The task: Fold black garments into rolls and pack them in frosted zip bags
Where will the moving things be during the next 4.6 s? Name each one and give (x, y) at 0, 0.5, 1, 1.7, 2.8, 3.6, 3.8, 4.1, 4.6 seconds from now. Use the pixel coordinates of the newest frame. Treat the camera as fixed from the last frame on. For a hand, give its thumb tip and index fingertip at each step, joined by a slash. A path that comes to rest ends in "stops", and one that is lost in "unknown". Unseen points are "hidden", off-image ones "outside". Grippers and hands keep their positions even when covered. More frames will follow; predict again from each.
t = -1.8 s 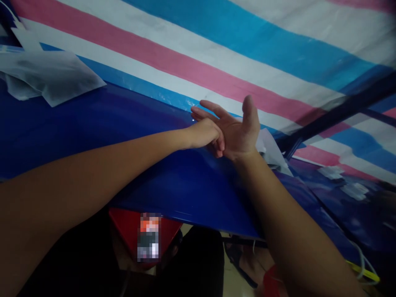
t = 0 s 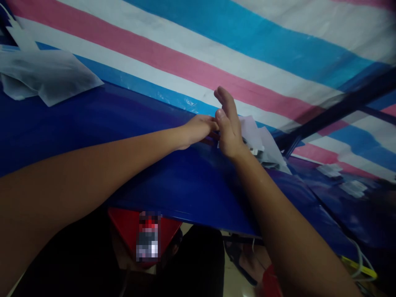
left hand: (223, 126)/(227, 131) (224, 122)/(226, 125) (221, 124)/(223, 126) (221, 128)/(220, 129) (222, 128)/(221, 125) (225, 127)/(224, 123) (224, 125)/(223, 123) (223, 125)/(225, 124) (222, 123)/(222, 125)
right hand: (218, 114)/(216, 86) (214, 116)/(215, 86) (212, 116)/(227, 74) (214, 115)/(231, 76) (218, 115)/(243, 76) (217, 116)/(241, 75) (216, 119)/(242, 77) (215, 117)/(238, 75) (211, 121)/(237, 76)

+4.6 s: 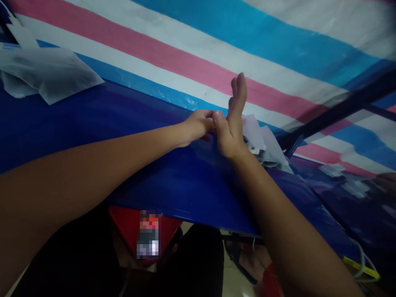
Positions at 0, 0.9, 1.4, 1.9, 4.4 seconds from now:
left hand: (223, 122)/(223, 124) (224, 123)/(224, 125) (225, 129)/(223, 129) (222, 125)/(224, 130) (232, 121)/(223, 125)

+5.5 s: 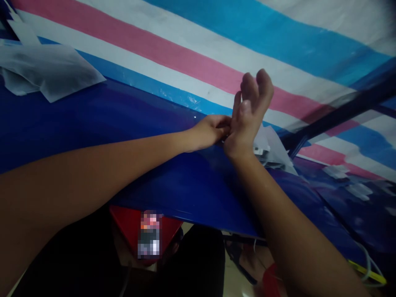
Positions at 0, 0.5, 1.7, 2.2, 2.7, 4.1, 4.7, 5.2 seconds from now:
left hand: (234, 130)/(237, 131) (229, 133)/(230, 134) (268, 126)/(290, 117) unknown
right hand: (237, 114)/(261, 70) (240, 110)/(250, 75) (220, 118)/(204, 94) (215, 111)/(193, 99) (224, 112)/(216, 90) (225, 113)/(263, 67) (213, 123)/(259, 67) (208, 127)/(254, 66)

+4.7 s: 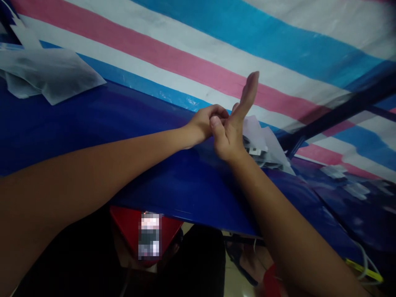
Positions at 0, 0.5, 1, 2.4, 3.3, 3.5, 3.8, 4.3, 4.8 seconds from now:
left hand: (230, 120)/(226, 118) (231, 119)/(227, 117) (225, 123)/(223, 120) (224, 125)/(224, 125) (226, 121)/(220, 123) (225, 120)/(223, 123) (223, 120)/(221, 124) (228, 120)/(229, 124) (225, 123)/(228, 126)
right hand: (211, 125)/(254, 71) (206, 128)/(250, 71) (206, 132)/(242, 78) (221, 126)/(258, 70) (215, 124)/(251, 64) (222, 121)/(264, 60) (216, 124)/(253, 66) (224, 107)/(251, 63) (235, 99)/(256, 64)

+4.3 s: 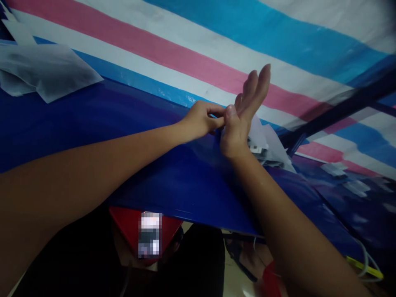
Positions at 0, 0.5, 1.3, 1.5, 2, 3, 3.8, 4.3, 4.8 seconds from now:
left hand: (228, 117)/(230, 122) (225, 120)/(229, 123) (221, 123)/(226, 120) (222, 122)/(227, 119) (214, 124)/(218, 121) (213, 133)/(219, 137) (213, 131)/(221, 131) (214, 130)/(222, 131) (213, 129)/(223, 128)
right hand: (225, 103)/(253, 57) (236, 95)/(258, 58) (233, 67)/(226, 51) (239, 72)/(230, 56) (281, 86)/(243, 77) (268, 84)/(225, 93) (276, 81)/(227, 86) (268, 86)/(223, 89) (273, 81)/(230, 87)

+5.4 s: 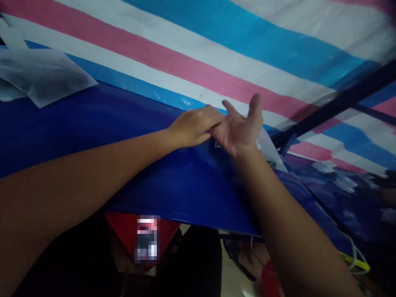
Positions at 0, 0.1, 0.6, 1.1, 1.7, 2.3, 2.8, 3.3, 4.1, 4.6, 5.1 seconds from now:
left hand: (207, 132)/(219, 130) (206, 132)/(217, 131) (208, 133)/(213, 134) (208, 129)/(217, 126) (210, 127)/(212, 130) (211, 131)/(212, 129) (206, 127)/(215, 122) (207, 134)/(212, 135) (209, 133)/(218, 133) (208, 134)/(214, 135) (207, 133)/(213, 136)
right hand: (260, 89)/(220, 88) (259, 91)/(220, 87) (254, 93)/(220, 88) (266, 87)/(229, 83) (259, 87)/(228, 82) (255, 91)/(225, 84) (258, 92)/(228, 85) (252, 95)/(214, 96) (260, 90)/(218, 93) (255, 94)/(218, 93) (255, 93)/(217, 94)

